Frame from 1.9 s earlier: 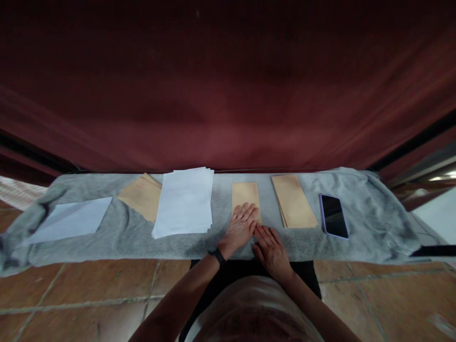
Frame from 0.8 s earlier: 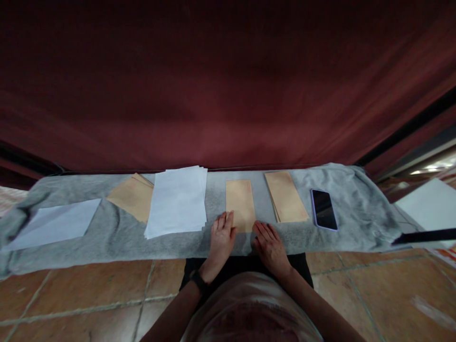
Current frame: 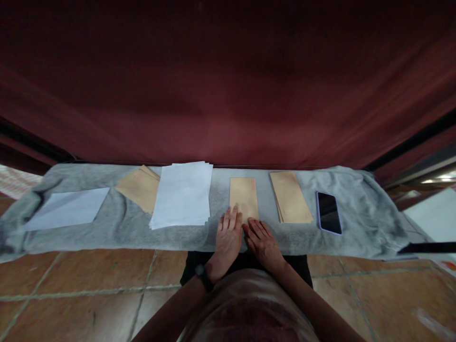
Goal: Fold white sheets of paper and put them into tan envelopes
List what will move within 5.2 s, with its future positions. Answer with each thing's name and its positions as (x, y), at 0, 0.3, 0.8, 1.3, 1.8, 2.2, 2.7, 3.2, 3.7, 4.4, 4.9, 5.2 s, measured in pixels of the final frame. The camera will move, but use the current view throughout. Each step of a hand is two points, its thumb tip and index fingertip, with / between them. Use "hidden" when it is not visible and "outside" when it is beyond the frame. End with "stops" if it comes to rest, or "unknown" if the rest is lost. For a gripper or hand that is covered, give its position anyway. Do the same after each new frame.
tan envelope: (244, 200) (244, 200) (244, 200) (244, 200) (244, 200) (243, 201) (245, 180) (243, 202) stops
left hand: (238, 228)/(242, 214) (248, 238)/(250, 221) (253, 251)/(252, 226) (252, 252)/(252, 229) (250, 243)/(253, 227) (246, 229)/(251, 225) (232, 203)/(227, 211) (241, 227)/(240, 233) (251, 209)/(253, 201) (255, 203)/(258, 193) (252, 220)/(258, 208) (251, 233)/(258, 220)
right hand: (250, 239)/(244, 226) (250, 244)/(248, 226) (254, 243)/(250, 226) (252, 229)/(249, 215) (251, 208)/(248, 197) (264, 209)/(260, 201) (266, 213)/(262, 203) (253, 240)/(249, 224) (251, 244)/(245, 228) (252, 242)/(245, 229) stops

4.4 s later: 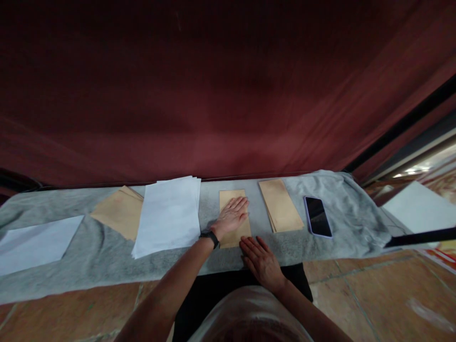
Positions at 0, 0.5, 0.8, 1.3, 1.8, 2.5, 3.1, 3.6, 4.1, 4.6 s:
left hand: (246, 215)/(249, 203) (246, 234)/(251, 220) (245, 248)/(251, 233) (239, 272)/(245, 243) (231, 276)/(238, 247) (234, 275)/(236, 245) (231, 272)/(232, 245) (232, 271)/(232, 244) (234, 272)/(232, 244) (236, 276)/(235, 247)
right hand: (248, 258)/(239, 244) (248, 258)/(239, 245) (249, 259)/(240, 248) (251, 258)/(241, 244) (250, 256)/(243, 242) (248, 258)/(242, 242) (254, 257)/(248, 241) (240, 265)/(234, 247) (247, 261)/(240, 244) (250, 263)/(245, 244)

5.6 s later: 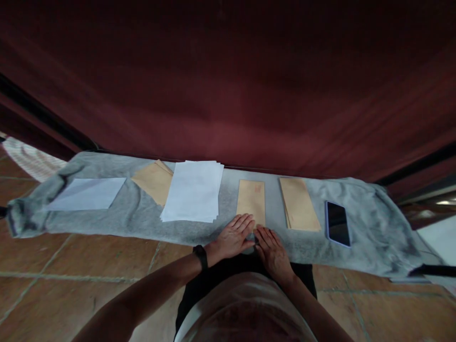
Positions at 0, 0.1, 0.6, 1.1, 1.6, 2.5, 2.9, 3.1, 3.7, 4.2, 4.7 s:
left hand: (254, 245)/(255, 224) (256, 240)/(256, 221) (261, 216)/(260, 201) (264, 204)/(263, 192) (261, 211)/(264, 202) (254, 228)/(258, 215) (248, 228)/(254, 216) (243, 228)/(247, 215) (239, 227)/(237, 207) (258, 226)/(249, 208) (256, 223)/(251, 208)
right hand: (258, 247)/(254, 232) (258, 247)/(254, 233) (259, 246)/(254, 231) (258, 245)/(254, 230) (258, 245)/(254, 231) (259, 245)/(255, 230) (263, 245)/(258, 230) (265, 244)/(259, 230) (258, 237)/(256, 227) (262, 231)/(257, 217) (266, 233)/(258, 223)

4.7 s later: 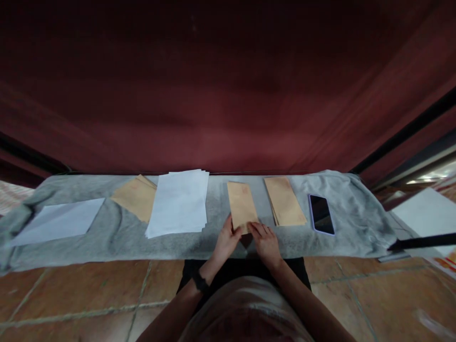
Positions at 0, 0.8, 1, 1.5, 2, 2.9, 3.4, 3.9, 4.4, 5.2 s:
tan envelope: (242, 206) (277, 200) (285, 198) (289, 197) (287, 199) stops
white sheet of paper: (178, 202) (178, 202) (178, 202) (178, 202) (178, 202) (182, 202) (187, 202) (226, 214) (232, 212) (239, 210)
left hand: (244, 226)/(238, 212) (241, 238)/(252, 229) (240, 238)/(252, 228) (239, 237)/(250, 228) (239, 237)/(249, 229) (201, 228)/(199, 220) (199, 230)/(207, 223) (246, 243)/(253, 235) (214, 220)/(218, 213) (244, 234)/(245, 218)

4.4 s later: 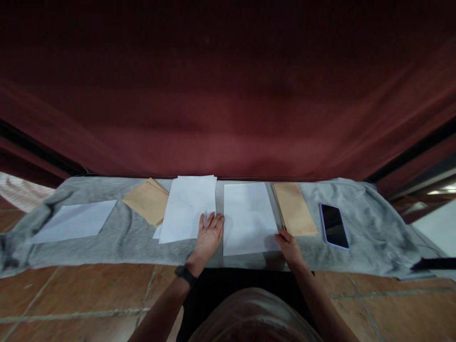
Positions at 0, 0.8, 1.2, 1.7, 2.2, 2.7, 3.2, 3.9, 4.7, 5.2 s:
left hand: (221, 226)/(225, 219) (251, 242)/(253, 226) (245, 236)/(247, 220) (233, 235)/(227, 220) (230, 234)/(228, 221) (238, 234)/(237, 218) (242, 235)/(245, 219) (231, 230)/(227, 216) (239, 198)/(237, 188) (234, 194)/(229, 186)

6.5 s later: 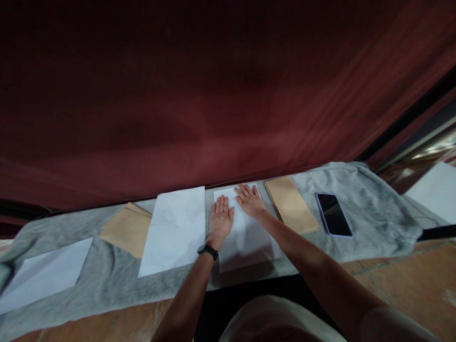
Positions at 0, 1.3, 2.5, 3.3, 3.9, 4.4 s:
left hand: (231, 209)/(226, 198) (239, 252)/(235, 235) (230, 260)/(223, 241) (249, 248)/(251, 229) (233, 244)/(225, 228) (236, 267)/(234, 247)
right hand: (238, 198)/(235, 190) (239, 199)/(237, 189) (260, 248)/(266, 227) (248, 247)/(246, 229) (257, 235)/(263, 217) (262, 244)/(268, 225)

